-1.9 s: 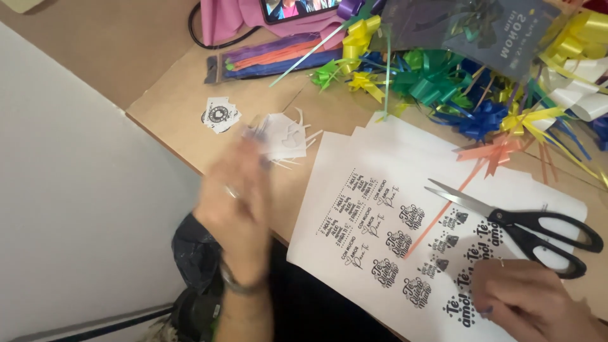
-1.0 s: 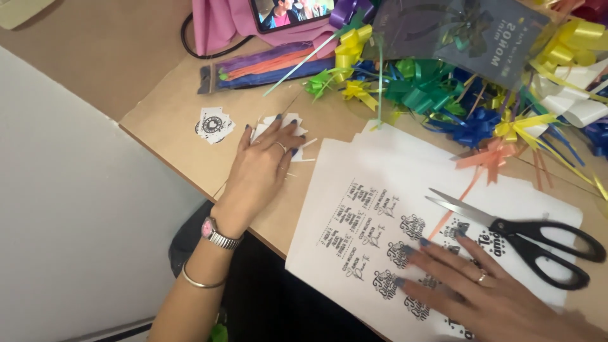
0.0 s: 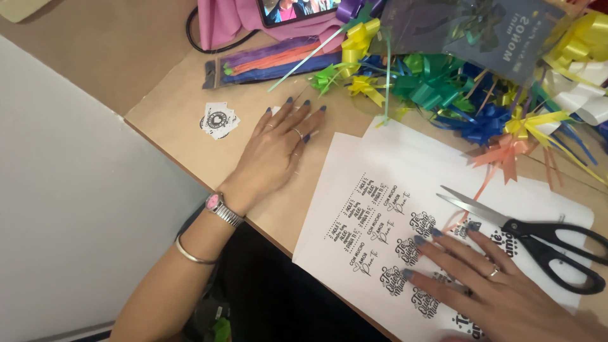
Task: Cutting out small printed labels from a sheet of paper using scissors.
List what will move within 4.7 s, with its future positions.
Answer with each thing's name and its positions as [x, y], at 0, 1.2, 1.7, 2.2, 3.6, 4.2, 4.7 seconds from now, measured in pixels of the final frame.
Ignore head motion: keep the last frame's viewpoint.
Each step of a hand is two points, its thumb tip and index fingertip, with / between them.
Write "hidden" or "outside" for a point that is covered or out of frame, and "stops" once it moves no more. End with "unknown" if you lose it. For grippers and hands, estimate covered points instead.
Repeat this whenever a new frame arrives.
orange ribbon bow: [502, 154] [502, 154] [502, 154] [502, 154] [513, 158] outside hidden
left hand: [301, 141]/[322, 113] [312, 146]/[319, 106] [233, 124]/[255, 75] [290, 174]/[260, 99] [495, 217]/[502, 188] outside/[602, 173] [576, 50]/outside
right hand: outside/[411, 279] [439, 340]/[408, 278] [439, 339]/[410, 278] [438, 336]/[409, 276] [575, 270]/[535, 219] [542, 254]/[537, 246] [536, 261]/[527, 234]

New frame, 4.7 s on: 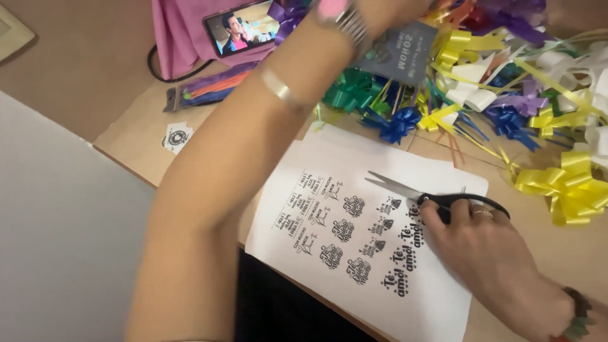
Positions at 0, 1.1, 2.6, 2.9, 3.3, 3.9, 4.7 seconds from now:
black-handled scissors: [429, 200] [437, 188] [397, 213] [397, 213] [399, 213] [401, 212] [390, 286]
sheet of printed labels: [363, 226] [363, 226] [363, 226] [383, 238] [382, 239] [382, 239] [388, 221]
left hand: [422, 58]/[449, 34] [304, 288]/[309, 253] [278, 252]/[288, 234] [276, 232]/[265, 190] [294, 204]/[288, 175] [293, 221]/[303, 190] [290, 227]/[301, 205]
right hand: [444, 227]/[435, 206] [475, 220]/[473, 178] [407, 253]/[397, 214] [407, 253]/[398, 215] [407, 254]/[397, 214] [409, 257]/[402, 215] [408, 341]/[379, 286]

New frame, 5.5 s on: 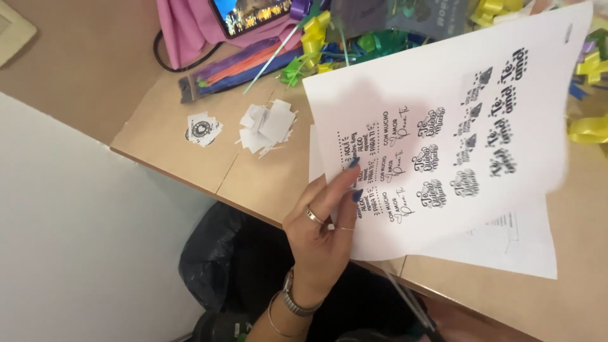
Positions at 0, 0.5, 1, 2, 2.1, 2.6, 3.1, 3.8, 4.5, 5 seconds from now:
black-handled scissors: [430, 276] [422, 290] [429, 292] [429, 292] [429, 293] [431, 297] [435, 295] [434, 296] [442, 294] [440, 295]
sheet of printed labels: [447, 143] [480, 151] [486, 153] [489, 153] [488, 154] [481, 152] [499, 182] [498, 183] [498, 185] [490, 180]
left hand: [349, 193]/[352, 171] [373, 198]/[375, 178] [381, 197]/[385, 175] [386, 206]/[389, 186] [385, 205]/[389, 185] [387, 202]/[390, 181] [400, 219]/[403, 196] stops

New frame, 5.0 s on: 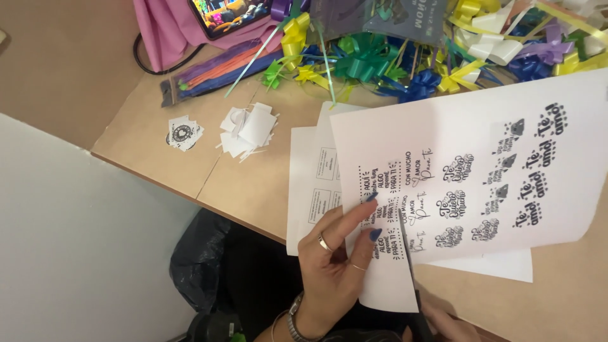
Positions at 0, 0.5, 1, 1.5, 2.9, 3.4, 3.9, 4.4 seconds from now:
black-handled scissors: [417, 299] [416, 290] [414, 282] [413, 283] [408, 280] [411, 276] [416, 268] [418, 263]
sheet of printed labels: [465, 185] [467, 200] [459, 222] [452, 224] [455, 254] [461, 259] [465, 270] [468, 270]
left hand: [370, 231]/[369, 204] [375, 240]/[374, 211] [375, 248]/[373, 219] [378, 249]/[363, 206] [376, 254]/[367, 206] [381, 260]/[372, 212] [386, 269]/[379, 219] [387, 270]/[380, 220]
right hand: [413, 326]/[403, 283] [408, 330]/[398, 280] [424, 328]/[400, 278] [412, 324]/[399, 285] [408, 319]/[395, 276] [408, 316]/[399, 275] [411, 308]/[408, 270] [409, 305]/[412, 266]

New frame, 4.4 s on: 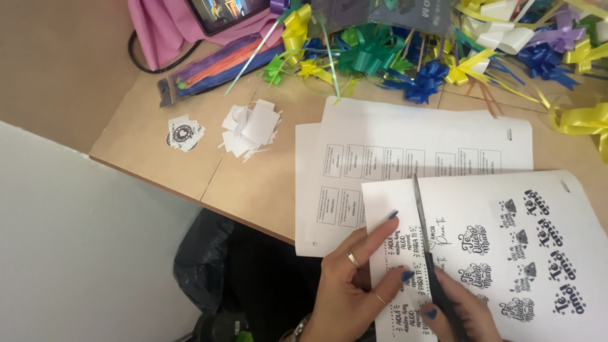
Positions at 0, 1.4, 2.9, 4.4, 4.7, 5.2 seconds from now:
black-handled scissors: [429, 260] [475, 126] [450, 203] stops
sheet of printed labels: [485, 268] [509, 160] stops
paper strip of printed labels: hidden [376, 199] [355, 185] [361, 193] stops
left hand: [403, 271]/[394, 220] [377, 199]/[397, 132] [372, 153]/[398, 127] [374, 168]/[399, 137] stops
right hand: [422, 303]/[423, 263] [428, 173]/[440, 140] [452, 230]/[441, 217] [453, 230]/[446, 225] [453, 232]/[444, 223] [454, 234]/[443, 222]

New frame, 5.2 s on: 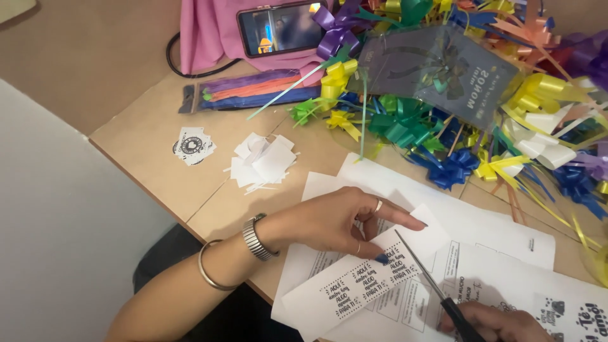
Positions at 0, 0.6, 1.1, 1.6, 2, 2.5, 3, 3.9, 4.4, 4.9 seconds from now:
black-handled scissors: [448, 305] [464, 300] [453, 310] [448, 312] [446, 311] [445, 309] [445, 309] [471, 301] [479, 317] [482, 307]
paper strip of printed labels: [363, 281] [364, 252] [371, 277] [379, 282] [380, 283] [379, 281] [379, 279] [364, 272] [355, 260] [358, 252]
left hand: [383, 256]/[420, 230] [383, 221]/[399, 217] [387, 250]/[416, 228] [391, 259]/[422, 238] [392, 261]/[423, 239] [392, 259]/[422, 237] [390, 256]/[420, 233] [392, 238]/[410, 241] [385, 246]/[420, 209] [387, 229]/[403, 230]
right hand: outside/[438, 324] [449, 341]/[449, 327] [450, 340]/[441, 333] outside/[434, 338] outside/[434, 336] outside/[437, 332] outside/[439, 331] outside/[458, 330] outside/[464, 340] outside/[464, 334]

